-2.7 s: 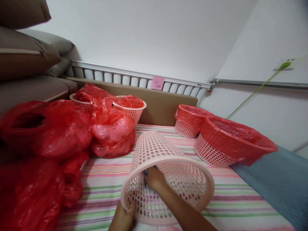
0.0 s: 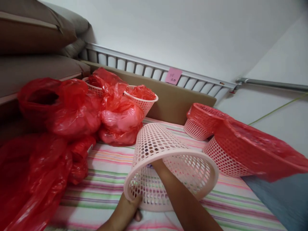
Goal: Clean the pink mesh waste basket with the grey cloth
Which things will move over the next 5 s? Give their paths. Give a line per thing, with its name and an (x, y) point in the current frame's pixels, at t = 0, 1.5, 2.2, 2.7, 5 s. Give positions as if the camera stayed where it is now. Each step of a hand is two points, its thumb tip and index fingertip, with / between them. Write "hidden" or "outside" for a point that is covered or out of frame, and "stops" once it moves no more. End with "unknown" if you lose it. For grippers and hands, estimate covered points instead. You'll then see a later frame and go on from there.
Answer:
pink mesh waste basket: (167, 167) (173, 170) (169, 167) (172, 167) (168, 165)
grey cloth: (150, 166) (156, 185) (153, 174) (153, 179) (150, 163)
left hand: (144, 190)/(144, 191) (150, 195)/(151, 202) (135, 190)/(141, 190) (148, 194)/(148, 197) (140, 190)/(142, 188)
right hand: (147, 150)/(145, 146) (153, 173)/(153, 165) (150, 160)/(150, 155) (151, 166)/(151, 161) (146, 152)/(146, 149)

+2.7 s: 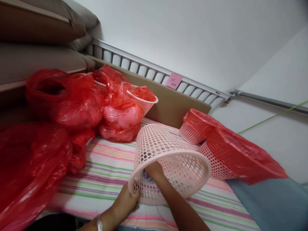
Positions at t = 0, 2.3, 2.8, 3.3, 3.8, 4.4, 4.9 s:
grey cloth: (147, 175) (144, 161) (147, 194) (146, 170) (148, 168) (146, 180) (145, 161)
left hand: (141, 187)/(141, 190) (134, 183)/(135, 182) (135, 179)/(139, 181) (129, 177)/(133, 176) (139, 185)/(140, 188) (130, 177)/(134, 179) (132, 178)/(134, 180)
right hand: (146, 163)/(146, 158) (142, 150)/(141, 147) (150, 196)/(150, 180) (147, 160)/(147, 156) (146, 160)/(147, 156) (150, 184)/(151, 173) (144, 148)/(143, 146)

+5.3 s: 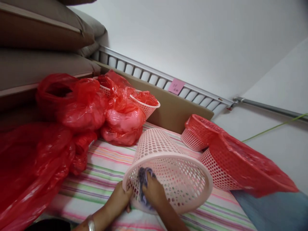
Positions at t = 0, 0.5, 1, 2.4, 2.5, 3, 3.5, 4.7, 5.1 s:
pink mesh waste basket: (165, 171) (166, 171) (166, 171) (164, 170) (164, 172) (164, 172) (164, 169) (167, 178) (166, 178)
grey cloth: (144, 180) (143, 174) hidden (144, 178) (142, 182) (145, 193) (145, 166) (148, 173) (144, 181)
left hand: (135, 184)/(136, 189) (135, 183)/(136, 188) (135, 185)/(137, 183) (127, 185)/(134, 184) (127, 185)/(134, 185) (127, 184)/(133, 184) (131, 187)/(133, 189) (125, 184)/(130, 184) (127, 182)/(131, 185)
right hand: (146, 185)/(146, 172) (145, 177)/(146, 168) unknown

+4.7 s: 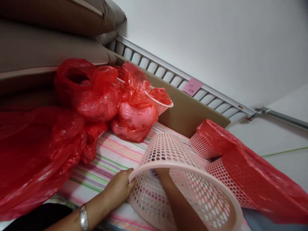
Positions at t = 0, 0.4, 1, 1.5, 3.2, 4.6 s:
pink mesh waste basket: (178, 183) (176, 182) (175, 184) (176, 181) (181, 182) (174, 177)
grey cloth: (154, 172) (149, 180) (146, 190) (150, 166) (156, 172) (150, 171)
left hand: (133, 180)/(137, 182) (134, 179)/(138, 182) (133, 177)/(135, 181) (133, 177)/(136, 181) (142, 196)/(144, 194) (133, 188)/(137, 189)
right hand: (154, 158)/(153, 155) (149, 171)/(151, 164) (149, 194)/(151, 181) (153, 157)/(153, 154) (155, 159)/(155, 157) (150, 161)/(151, 156)

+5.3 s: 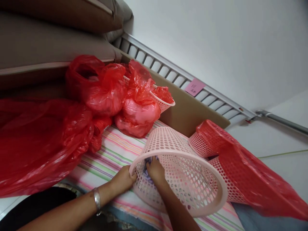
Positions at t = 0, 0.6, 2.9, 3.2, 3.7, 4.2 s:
grey cloth: (148, 169) (149, 166) hidden (151, 168) (156, 182) (156, 166)
left hand: (135, 176)/(140, 177) (142, 180)/(142, 181) (138, 174)/(142, 173) (141, 179)/(143, 179) (136, 172)/(141, 171) (137, 173)/(141, 171)

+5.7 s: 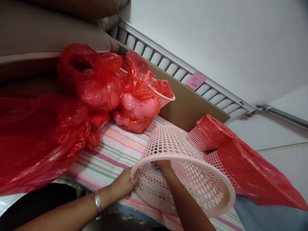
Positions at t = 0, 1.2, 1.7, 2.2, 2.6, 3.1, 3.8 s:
grey cloth: (155, 166) (157, 166) (137, 180) (152, 158) (147, 167) (152, 160) (149, 162)
left hand: (140, 177)/(142, 177) (140, 177)/(144, 177) (130, 163)/(134, 165) (132, 167)/(136, 165) (138, 174)/(137, 181) (133, 166)/(135, 171) (135, 168)/(135, 174)
right hand: (155, 153)/(154, 149) (156, 150)/(155, 148) (139, 182)/(143, 170) (153, 149)/(154, 147) (147, 166)/(151, 159) (155, 153)/(156, 150) (149, 163)/(152, 157)

